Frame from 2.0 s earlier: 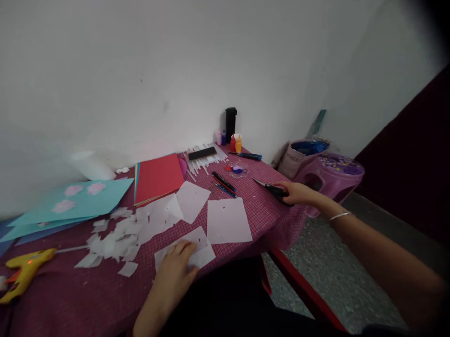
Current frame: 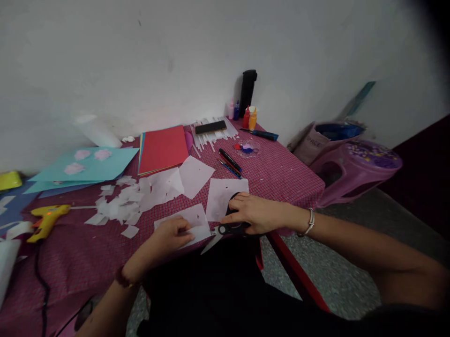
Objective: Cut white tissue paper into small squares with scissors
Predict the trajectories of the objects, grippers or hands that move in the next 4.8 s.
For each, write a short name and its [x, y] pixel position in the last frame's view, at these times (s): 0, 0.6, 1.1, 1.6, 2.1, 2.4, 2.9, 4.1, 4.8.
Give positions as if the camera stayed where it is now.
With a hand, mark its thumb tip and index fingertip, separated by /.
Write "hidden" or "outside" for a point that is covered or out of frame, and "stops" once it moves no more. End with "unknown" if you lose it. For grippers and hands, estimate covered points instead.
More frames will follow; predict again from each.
black-handled scissors: [223, 229] [223, 233] [222, 230] [223, 230] [224, 227] [223, 228] [243, 199] [242, 195] [242, 195]
white tissue paper sheet: [186, 227] [185, 232] [185, 233] [185, 233] [182, 230] [182, 230] [182, 230] [161, 197] [177, 220]
left hand: [192, 235]/[186, 239] [198, 228]/[191, 230] [202, 236]/[204, 228] [199, 229]/[199, 230] [187, 218]/[190, 213] [151, 255]/[156, 248] [160, 261]/[164, 257] [101, 209]/[148, 191] [150, 216]/[159, 207]
right hand: [245, 230]/[220, 223] [246, 235]/[223, 227] [244, 232]/[221, 223] [245, 232]/[222, 223] [245, 230]/[222, 221] [243, 230]/[222, 222] [261, 210]/[245, 196] [179, 211]/[184, 211] [190, 217]/[188, 215]

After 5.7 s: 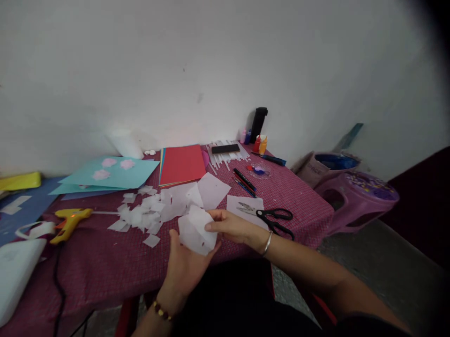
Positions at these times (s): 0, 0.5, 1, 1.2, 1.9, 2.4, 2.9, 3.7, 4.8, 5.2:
black-handled scissors: [260, 213] [260, 213] [260, 213] [261, 212] [227, 233] [224, 232] [222, 231] [221, 227] [218, 224] [219, 220]
white tissue paper sheet: [197, 230] [187, 232] [178, 229] [181, 222] [167, 202] [173, 205] [177, 209] [184, 211] [186, 218] [190, 221]
left hand: [177, 227]/[196, 217] [198, 230]/[188, 216] [184, 225]/[183, 213] [186, 219]/[185, 206] [174, 201]/[167, 191] [183, 207]/[174, 196] [188, 210]/[175, 197] [200, 216]/[187, 199] [208, 225]/[200, 210] [212, 229]/[206, 217]
right hand: [206, 232]/[201, 228] [223, 231]/[219, 227] [279, 226]/[266, 211] [282, 223]/[268, 210] [252, 248]/[232, 243] [247, 243]/[226, 242] [245, 245]/[228, 248] [241, 240]/[220, 243] [235, 236]/[224, 242] [238, 231]/[222, 241]

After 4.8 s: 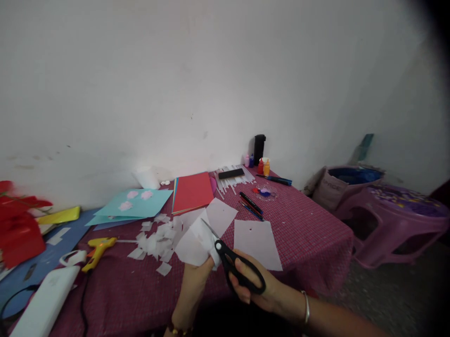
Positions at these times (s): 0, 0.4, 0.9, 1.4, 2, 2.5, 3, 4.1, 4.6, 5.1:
black-handled scissors: [220, 247] [220, 242] [219, 241] [256, 241] [262, 239] [262, 239] [262, 239] [262, 239] [250, 244] [251, 245]
white tissue paper sheet: [195, 243] [199, 246] [196, 243] [178, 262] [203, 272] [199, 266] [200, 262] [204, 253] [181, 244] [163, 239]
left hand: [215, 249]/[208, 235] [219, 254]/[214, 242] [212, 252]/[206, 237] [186, 246]/[180, 254] [207, 262]/[211, 253] [164, 269]/[188, 260] [184, 274]/[183, 260] [189, 253]/[195, 239] [175, 242]/[172, 236] [165, 240]/[161, 226]
right hand: [237, 260]/[229, 267] [239, 254]/[227, 266] [240, 254]/[231, 259] [274, 256]/[268, 244] [220, 247]/[216, 235] [211, 250]/[211, 244] [219, 248]/[218, 246] [232, 244]/[218, 250] [261, 244]/[249, 231] [273, 255]/[254, 238]

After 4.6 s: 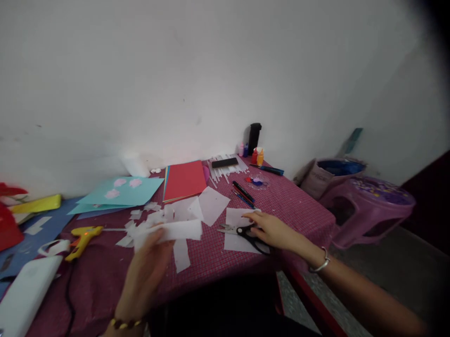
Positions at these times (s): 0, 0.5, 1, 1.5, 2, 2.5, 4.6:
black-handled scissors: [241, 230] [242, 231] [214, 240] [207, 244] [207, 241] [208, 240] [218, 249]
white tissue paper sheet: [171, 232] [152, 228] [147, 219] [152, 226] [170, 229] [170, 225] hidden
left hand: [165, 231]/[161, 224] [155, 228]/[149, 215] [148, 212]/[144, 210] [154, 217]/[150, 214] [168, 223]/[163, 208] [172, 223]/[164, 207] unknown
right hand: [252, 231]/[240, 218] [263, 240]/[245, 225] [237, 260]/[214, 251] [228, 258]/[209, 253] [226, 254]/[205, 250] [230, 252]/[206, 258] [223, 251]/[206, 260]

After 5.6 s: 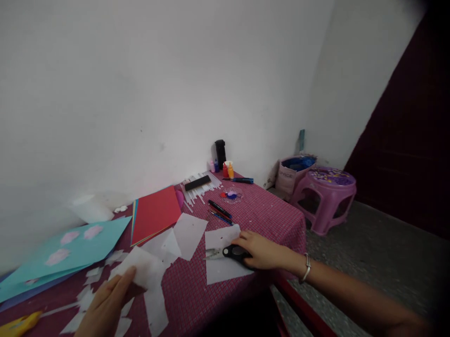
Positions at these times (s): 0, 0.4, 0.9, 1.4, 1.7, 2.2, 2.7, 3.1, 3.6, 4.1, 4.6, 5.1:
black-handled scissors: [227, 252] [227, 254] [210, 267] [210, 267] [210, 267] [210, 267] [210, 267] [222, 259] [213, 254] [120, 335] outside [53, 316]
white tissue paper sheet: hidden [152, 264] [144, 273] [146, 281] [124, 304] [127, 312] [144, 324] outside [129, 328] [133, 328] outside outside
white tissue paper strip: hidden hidden hidden [160, 296] [185, 279] [186, 295] [186, 295] [186, 295] [186, 295] [186, 295] [186, 295] hidden
right hand: [248, 261]/[230, 246] [236, 254]/[228, 247] [166, 280]/[160, 267] [167, 275]/[158, 282] [188, 269]/[187, 278] [134, 301]/[137, 301] [185, 267]/[180, 262] [252, 254]/[236, 249] [241, 259]/[228, 247] [192, 329]/[175, 311] [189, 321]/[175, 312] [132, 314]/[130, 310]

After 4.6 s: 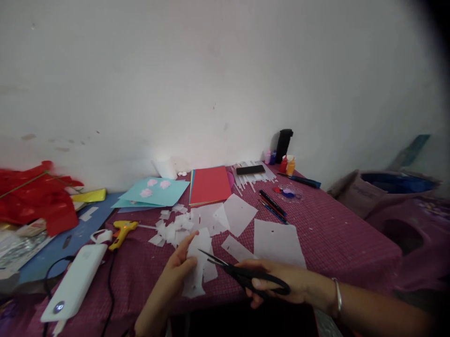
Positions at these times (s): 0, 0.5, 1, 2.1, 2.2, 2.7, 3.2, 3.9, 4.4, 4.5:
black-handled scissors: [230, 270] [178, 229] [168, 202] [162, 197] [166, 200] [157, 193] [161, 196] [160, 198] [156, 193] [157, 195]
white tissue paper sheet: [195, 268] [169, 260] [164, 237] [153, 227] [154, 227] [157, 229] [158, 226] [147, 221] [158, 227] [159, 226]
left hand: [199, 257]/[196, 232] [175, 241]/[175, 225] [164, 225]/[172, 223] [154, 223]/[156, 226] [154, 221]/[156, 223] [161, 223]/[163, 228] [162, 221]/[163, 226] [147, 218]/[150, 220] [161, 221]/[164, 231] [162, 220]/[165, 231]
right hand: [255, 286]/[232, 271] [203, 254]/[194, 249] [191, 227]/[188, 233] [189, 223]/[184, 233] [193, 225]/[187, 235] [181, 226]/[173, 228] [178, 228]/[175, 230] [187, 221]/[184, 234] [179, 221]/[176, 232] [178, 223]/[177, 233]

